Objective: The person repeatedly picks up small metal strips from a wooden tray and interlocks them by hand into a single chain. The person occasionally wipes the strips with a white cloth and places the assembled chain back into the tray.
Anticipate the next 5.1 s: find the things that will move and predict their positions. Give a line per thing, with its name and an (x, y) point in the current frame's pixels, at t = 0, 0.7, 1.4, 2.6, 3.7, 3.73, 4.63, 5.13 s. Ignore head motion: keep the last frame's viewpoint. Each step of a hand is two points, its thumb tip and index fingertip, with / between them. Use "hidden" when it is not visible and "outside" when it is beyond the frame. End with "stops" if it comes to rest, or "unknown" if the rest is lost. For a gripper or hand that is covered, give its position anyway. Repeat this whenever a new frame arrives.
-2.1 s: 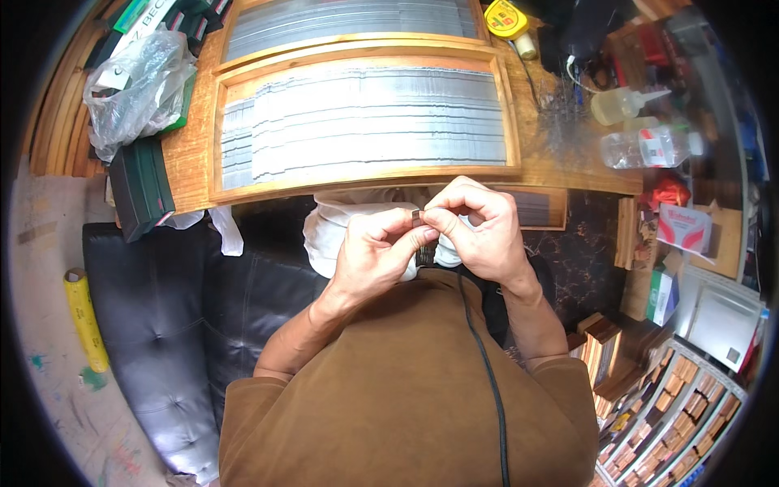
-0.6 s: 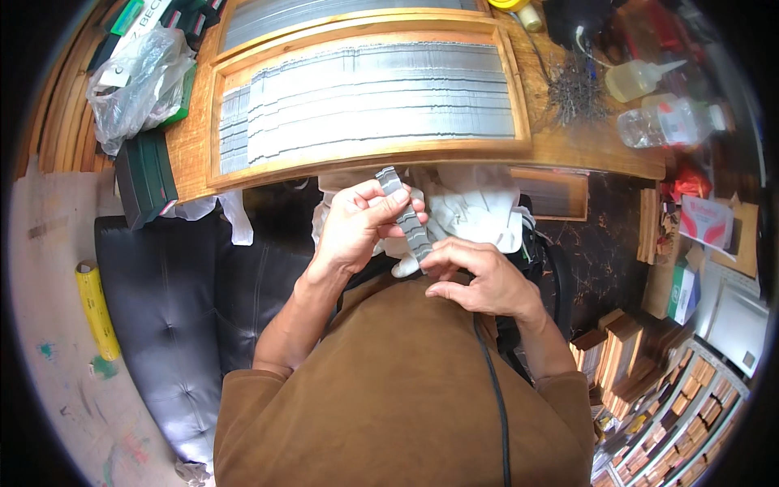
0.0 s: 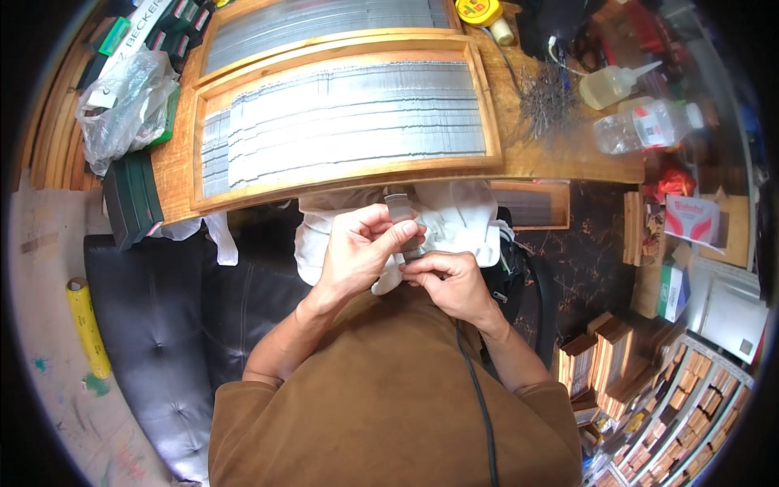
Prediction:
bundle of thin metal strips: (405, 228) (400, 235) (392, 235) (398, 266) (379, 242) (380, 242) (382, 267) (380, 268)
left hand: (410, 226)/(414, 212) (370, 179)/(403, 196) (398, 213)/(404, 214) (406, 254)/(409, 260) (387, 215)/(396, 221) (388, 215)/(396, 222) (391, 241)/(398, 245) (387, 255)/(397, 254)
right hand: (415, 272)/(406, 270) (404, 282)/(399, 281) (388, 293)/(383, 284) (391, 233)/(387, 238) (385, 199)/(379, 212) (385, 200)/(380, 212) (385, 226)/(377, 229) (384, 240)/(374, 235)

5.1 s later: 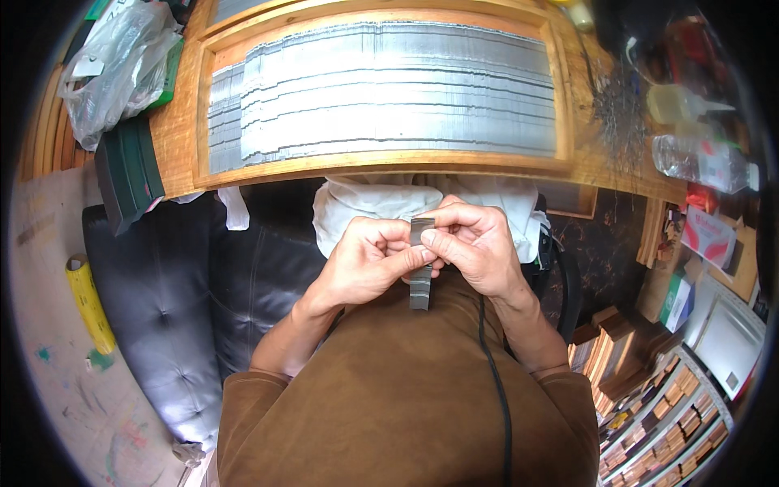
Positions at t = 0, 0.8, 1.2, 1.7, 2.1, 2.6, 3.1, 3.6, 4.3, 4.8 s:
left hand: (430, 252)/(439, 250) (431, 258)/(438, 255) (429, 255)/(434, 257) (430, 255)/(436, 257) (430, 254)/(436, 255) (428, 254)/(426, 263) stops
right hand: (427, 233)/(416, 226) (428, 239)/(419, 236) (427, 239)/(416, 234) (427, 236)/(418, 235) (426, 237)/(417, 233) (428, 237)/(425, 215) (427, 237)/(428, 221) (429, 235)/(431, 221) (440, 226)/(436, 223) (675, 140)/(671, 131)

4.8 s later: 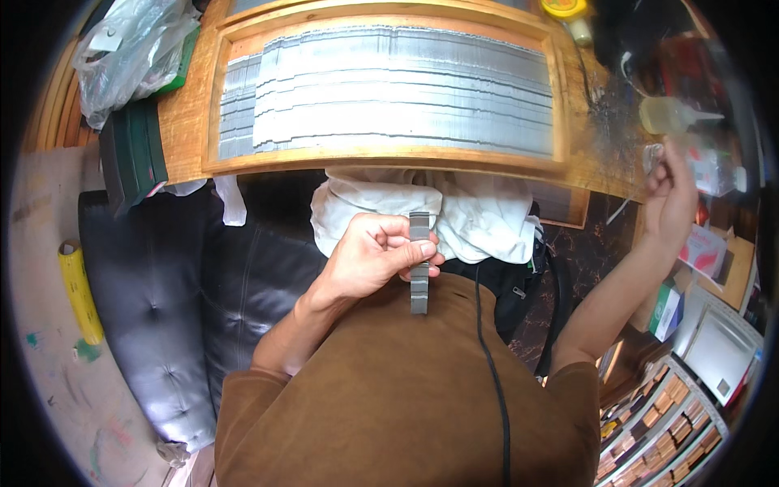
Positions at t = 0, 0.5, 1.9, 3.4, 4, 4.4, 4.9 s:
bundle of thin metal strips: (419, 264) (422, 266) (428, 273) (429, 272) (452, 266) (625, 176) (430, 269)
left hand: (433, 243)/(424, 254) (437, 248)/(440, 250) (441, 256)/(446, 256) (438, 256)/(444, 255) (435, 246)/(440, 241) (434, 243)/(439, 236) (442, 254)/(449, 252)
right hand: (663, 144)/(659, 136) (438, 225)/(435, 220) (425, 233)/(422, 231) (429, 234)/(424, 234) (465, 221)/(459, 221) (664, 157)/(657, 147) (430, 228)/(425, 230)

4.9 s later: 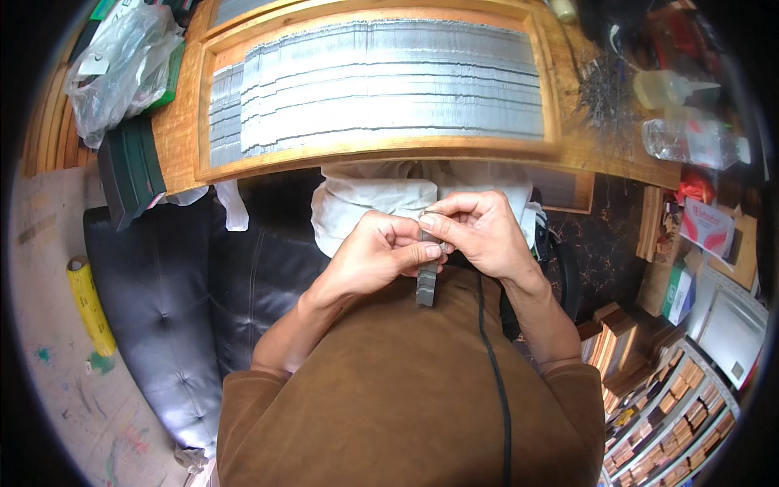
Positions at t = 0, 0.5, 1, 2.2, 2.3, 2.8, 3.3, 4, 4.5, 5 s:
bundle of thin metal strips: (427, 262) (425, 219) (423, 214) (418, 254) (418, 255) (419, 256) (420, 258) (612, 141) (438, 256) (424, 230)
left hand: (438, 246)/(446, 244) (434, 192)/(438, 195) (433, 197)/(435, 198) (426, 237)/(433, 239) (426, 238)/(434, 239) (426, 239)/(433, 238) (427, 242)/(435, 240) (417, 221)/(424, 213) (440, 240)/(448, 238) (434, 209)/(435, 214)
right hand: (424, 220)/(419, 223) (420, 286)/(425, 274) (418, 284)/(421, 275) (415, 219)/(407, 206) (415, 219)/(408, 208) (418, 213)/(412, 204) (416, 216)/(411, 218) (642, 111)/(631, 109) (439, 209)/(431, 216) (425, 281)/(436, 266)

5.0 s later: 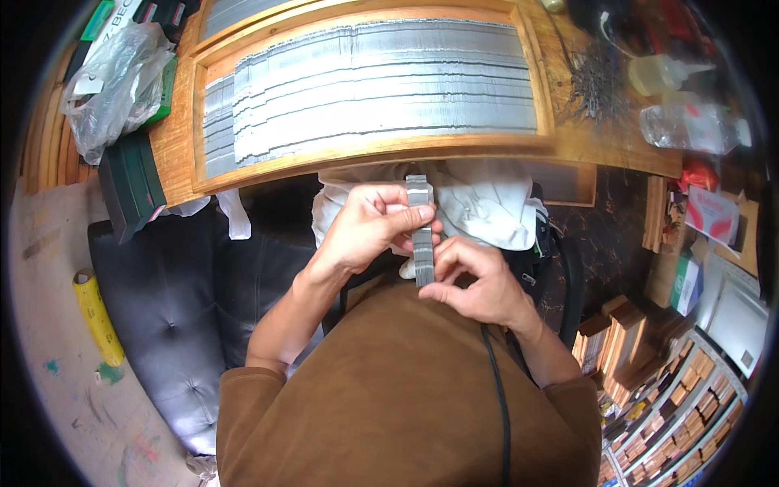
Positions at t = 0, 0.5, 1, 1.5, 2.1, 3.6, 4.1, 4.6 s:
bundle of thin metal strips: (421, 231) (418, 217) (418, 222) (417, 254) stops
left hand: (430, 209)/(432, 214) (427, 198)/(431, 197) (425, 200)/(428, 201) (427, 238)/(431, 242) (427, 244)/(433, 246) (428, 239)/(423, 249) stops
right hand: (425, 282)/(435, 267) (411, 283)/(407, 267) (419, 275)/(429, 266) (414, 217)/(410, 218) (413, 226)/(414, 226) (418, 223)/(418, 206) stops

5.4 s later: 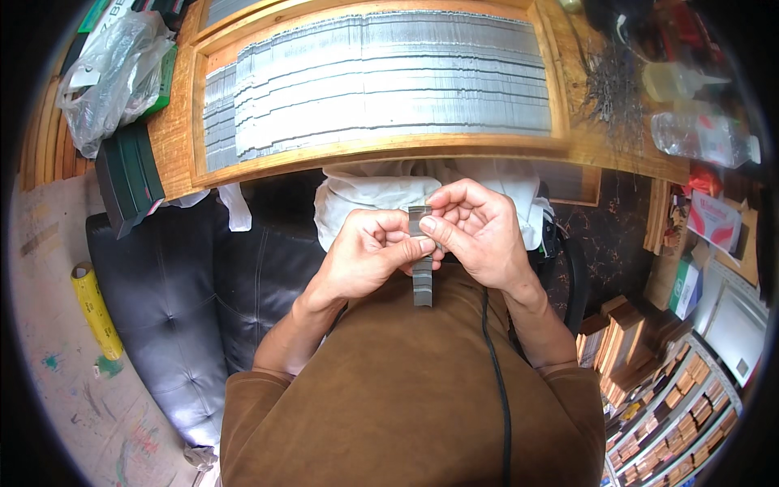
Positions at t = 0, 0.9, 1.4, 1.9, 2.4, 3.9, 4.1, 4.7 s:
left hand: (432, 242)/(431, 248) (434, 243)/(428, 252) (433, 240)/(438, 236) (435, 245)/(437, 247) (439, 247)/(443, 248) stops
right hand: (427, 220)/(428, 205) (433, 214)/(429, 213) (674, 130)/(662, 117) (439, 219)/(434, 217) (430, 231)/(429, 218) stops

